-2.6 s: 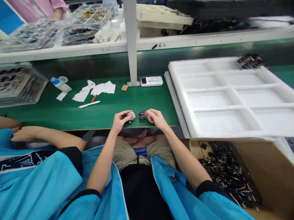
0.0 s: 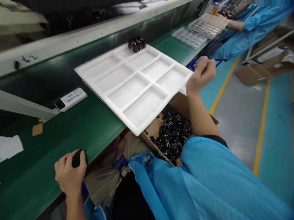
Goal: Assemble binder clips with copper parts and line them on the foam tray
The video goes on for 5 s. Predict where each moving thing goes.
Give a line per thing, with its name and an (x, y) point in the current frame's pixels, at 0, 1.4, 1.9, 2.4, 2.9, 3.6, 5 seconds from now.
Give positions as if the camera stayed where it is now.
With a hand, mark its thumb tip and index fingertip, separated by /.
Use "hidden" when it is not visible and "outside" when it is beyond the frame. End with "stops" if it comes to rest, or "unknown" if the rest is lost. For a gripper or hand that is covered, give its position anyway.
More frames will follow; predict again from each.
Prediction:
black binder clip: hidden (107, 172) (83, 152) (78, 153) (79, 156) (77, 159) (82, 159)
left hand: (83, 153)/(79, 149) (83, 163)/(83, 159) (72, 168)/(73, 163) (74, 169)/(71, 161) (79, 168)/(73, 159) (80, 166)/(74, 158) (86, 162)/(78, 157)
right hand: (202, 59)/(191, 68) (102, 172)/(110, 165) (77, 149)/(85, 146) (74, 150)/(84, 151) (74, 151)/(85, 153) (69, 158)/(84, 156) (79, 158)/(86, 154)

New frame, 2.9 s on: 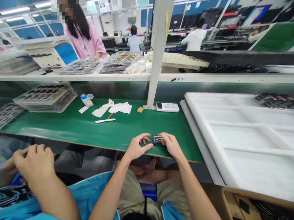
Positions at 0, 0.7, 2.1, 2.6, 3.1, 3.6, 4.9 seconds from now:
black binder clip: (157, 139) (154, 139) (154, 142) (153, 141) (152, 142) (151, 142) (168, 128)
left hand: (152, 145)/(151, 136) (151, 145)/(151, 136) (154, 147)/(153, 138) (152, 146)/(152, 137) (154, 148)/(152, 137) (154, 146)/(153, 136) (150, 134)/(149, 126)
right hand: (161, 133)/(158, 141) (156, 134)/(157, 142) (155, 139)/(156, 142) (156, 137)/(156, 141) (155, 140)/(154, 142) (152, 139)/(159, 146) (175, 128)/(169, 135)

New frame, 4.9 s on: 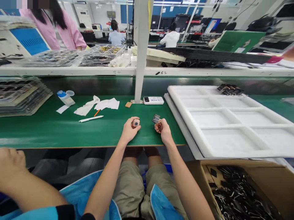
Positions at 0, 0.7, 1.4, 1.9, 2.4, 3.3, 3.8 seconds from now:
black binder clip: (156, 119) (145, 126) (136, 125) (134, 128) (138, 130) (134, 131) (132, 130)
copper-colored square part: (136, 123) (139, 127) (132, 120) (135, 121) (139, 123) (140, 130) (138, 129)
black binder clip: hidden hidden hidden (218, 170) (251, 188) (143, 124) (141, 124)
left hand: (140, 127)/(139, 120) (141, 127)/(139, 123) (136, 120)/(132, 115) (138, 123)/(135, 117) (143, 125)/(137, 120) (144, 133)/(143, 128) (142, 131)/(141, 126)
right hand: (163, 118)/(157, 125) (150, 124)/(151, 131) (198, 203)/(191, 195) (215, 178)/(218, 180) (245, 177)/(243, 182) (143, 122)/(146, 130) (143, 124)/(144, 129)

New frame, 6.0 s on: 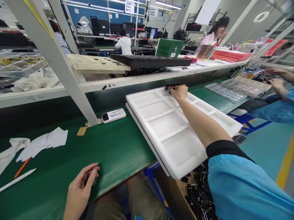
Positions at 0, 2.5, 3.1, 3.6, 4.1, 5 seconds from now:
tan sponge pad: (82, 131) (82, 131) (82, 131) (82, 133) (87, 133) (91, 134)
black binder clip: hidden outside (101, 124) (99, 130) (96, 136) (99, 135)
left hand: (96, 170)/(96, 164) (98, 178)/(102, 173) (93, 174)/(97, 170) (81, 134)/(79, 133) (85, 135)/(85, 130) (92, 134)/(91, 129)
right hand: (172, 89)/(174, 89) outside (100, 131)/(104, 135) unknown

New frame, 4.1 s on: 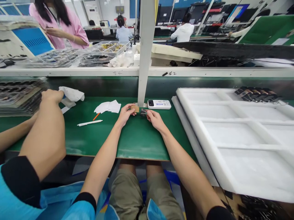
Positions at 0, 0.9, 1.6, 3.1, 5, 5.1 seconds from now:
tan sponge pad: (136, 108) (139, 110) (145, 106) (140, 107) hidden (138, 106)
black binder clip: (144, 112) (145, 113) (150, 113) (146, 112) (162, 115) (162, 115)
left hand: (136, 109)/(135, 106) (142, 111)/(140, 106) (147, 110)/(144, 106) (143, 108)/(141, 111) unknown
right hand: (147, 111)/(144, 113) (149, 108)/(147, 113) (147, 109)/(147, 109) (146, 115)/(146, 114) (164, 116)/(159, 120) (164, 116)/(159, 120)

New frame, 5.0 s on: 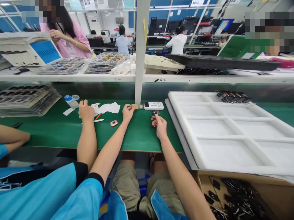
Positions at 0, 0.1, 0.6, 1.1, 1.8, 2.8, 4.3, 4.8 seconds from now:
black binder clip: (155, 114) (155, 114) (154, 113) (154, 113) (144, 123) (139, 126) (127, 129) (128, 130)
copper-colored square part: (114, 123) (114, 123) (114, 123) (114, 123) (123, 123) (133, 125) (130, 128) (130, 127)
right hand: (156, 114)/(153, 118) (156, 114)/(152, 118) (155, 114)/(152, 118) (154, 115)/(156, 117) (146, 121)/(146, 123) (141, 125)/(141, 126) unknown

